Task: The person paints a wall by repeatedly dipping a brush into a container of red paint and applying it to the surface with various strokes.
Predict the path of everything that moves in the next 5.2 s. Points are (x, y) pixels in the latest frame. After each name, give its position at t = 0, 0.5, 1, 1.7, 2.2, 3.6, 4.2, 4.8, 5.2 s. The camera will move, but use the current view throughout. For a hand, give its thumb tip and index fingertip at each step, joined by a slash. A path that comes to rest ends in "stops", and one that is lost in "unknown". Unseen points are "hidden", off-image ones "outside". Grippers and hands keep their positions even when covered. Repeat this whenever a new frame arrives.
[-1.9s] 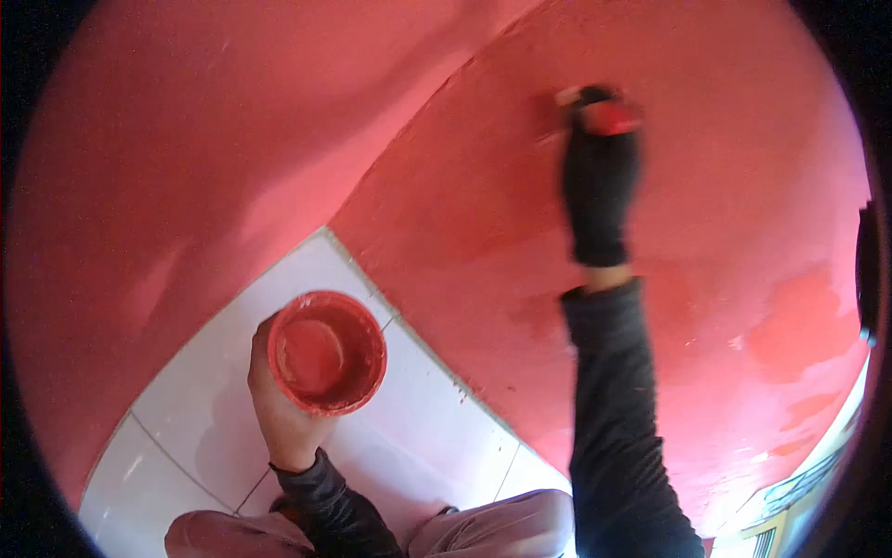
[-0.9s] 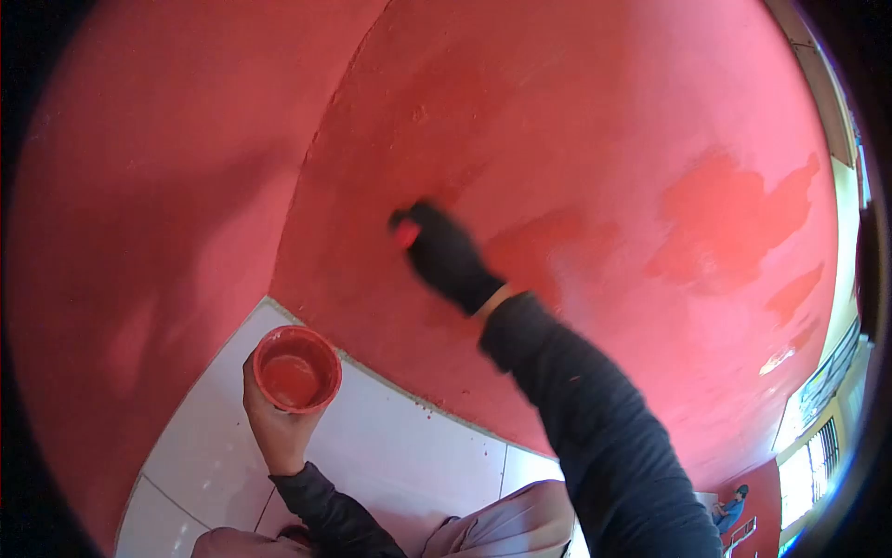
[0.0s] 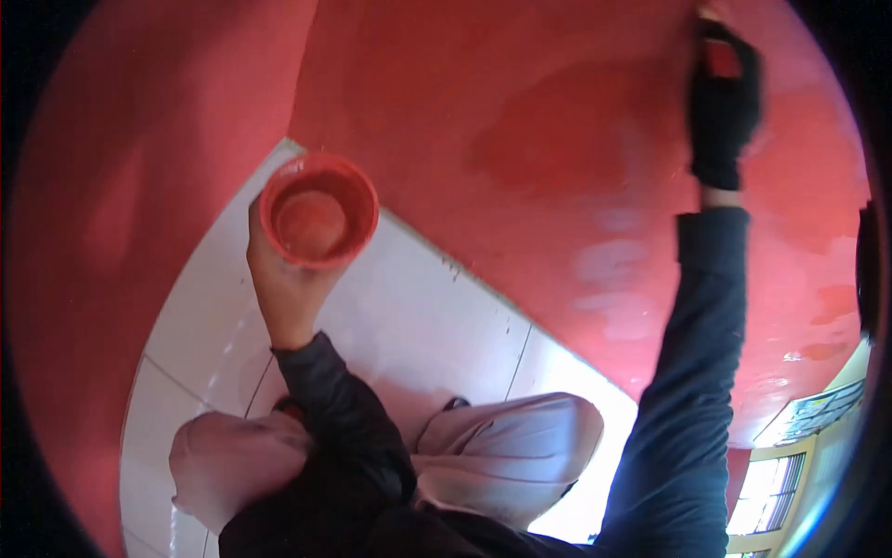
red paint cup: (318, 211) (368, 227) (488, 262) (497, 258) (493, 247) (348, 207) (341, 205) (311, 210) (317, 212)
paintbrush with red-tipped wooden handle: (715, 39) (583, 179) (581, 242) (565, 232) (595, 213) (740, 47) (541, 71) (514, 79) (578, 49)
left hand: (360, 240)/(288, 180) (402, 256)/(352, 198) (508, 292)/(487, 229) (512, 290)/(496, 221) (517, 279)/(493, 213) (394, 235)/(323, 176) (390, 235)/(317, 173) (360, 234)/(292, 186) (363, 242)/(286, 180)
right hand: (701, 47)/(707, 23) (604, 175)/(594, 164) (593, 235)/(589, 213) (571, 226)/(564, 212) (635, 199)/(615, 188) (689, 15)/(688, 13) (554, 57)/(562, 52) (513, 85)/(514, 91) (614, 13)/(599, 12)

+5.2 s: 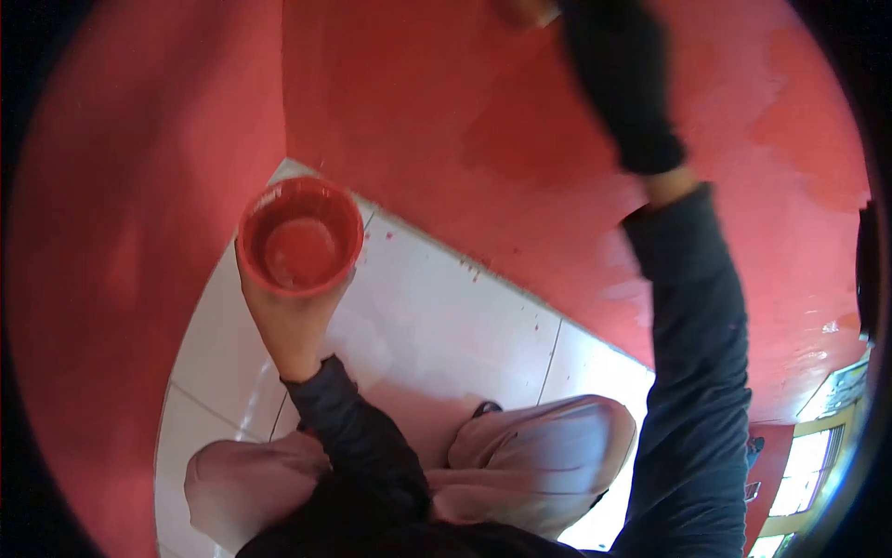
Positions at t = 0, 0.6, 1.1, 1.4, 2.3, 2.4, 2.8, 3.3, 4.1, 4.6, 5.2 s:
red paint cup: (300, 236) (368, 200) (427, 194) (429, 192) (424, 207) (422, 205) (406, 207) (383, 208) (352, 210) (316, 217) (291, 221)
paintbrush with red-tipped wooden handle: (541, 10) (515, 8) outside outside outside hidden outside (420, 69) (454, 117) (418, 121) (374, 129)
left hand: (352, 259)/(265, 208) (416, 229)/(345, 167) (459, 230)/(409, 161) (465, 228)/(416, 162) (464, 245)/(408, 172) (462, 244)/(404, 170) (447, 242)/(386, 171) unknown
right hand: outside (507, 15)/(515, 5) (604, 2)/outside (713, 5)/outside outside unknown

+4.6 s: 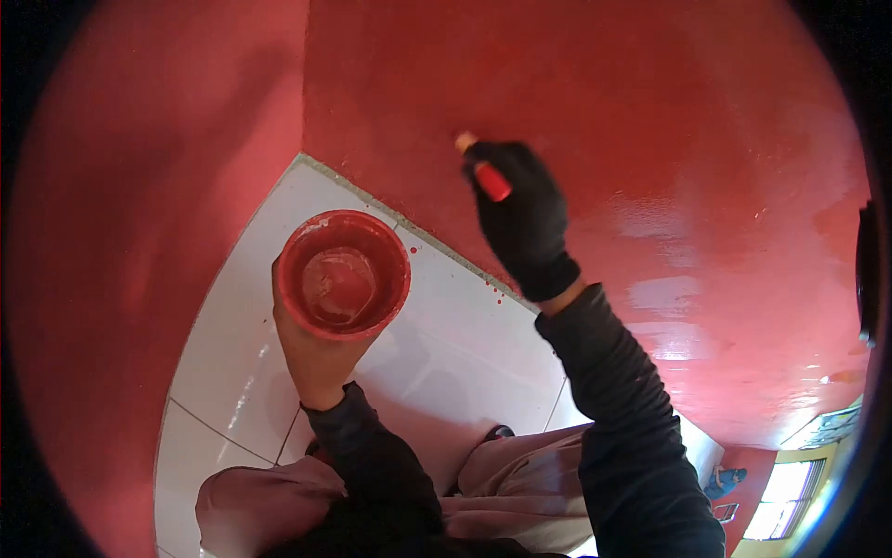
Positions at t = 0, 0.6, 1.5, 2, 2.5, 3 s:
red paint cup: (343, 275) (312, 279) (287, 294) (323, 302) (354, 325) (526, 328)
paintbrush with red-tipped wooden handle: (478, 160) (417, 157) (470, 214) (544, 187) hidden hidden
left hand: (397, 307)/(315, 239) (365, 306)/(276, 249) (351, 308)/(243, 268) (378, 323)/(292, 269) (417, 355)/(296, 286) (558, 372)/(505, 265)
right hand: (495, 163)/(488, 151) (423, 169)/(406, 153) (469, 221)/(463, 208) (521, 208)/(515, 192) unknown

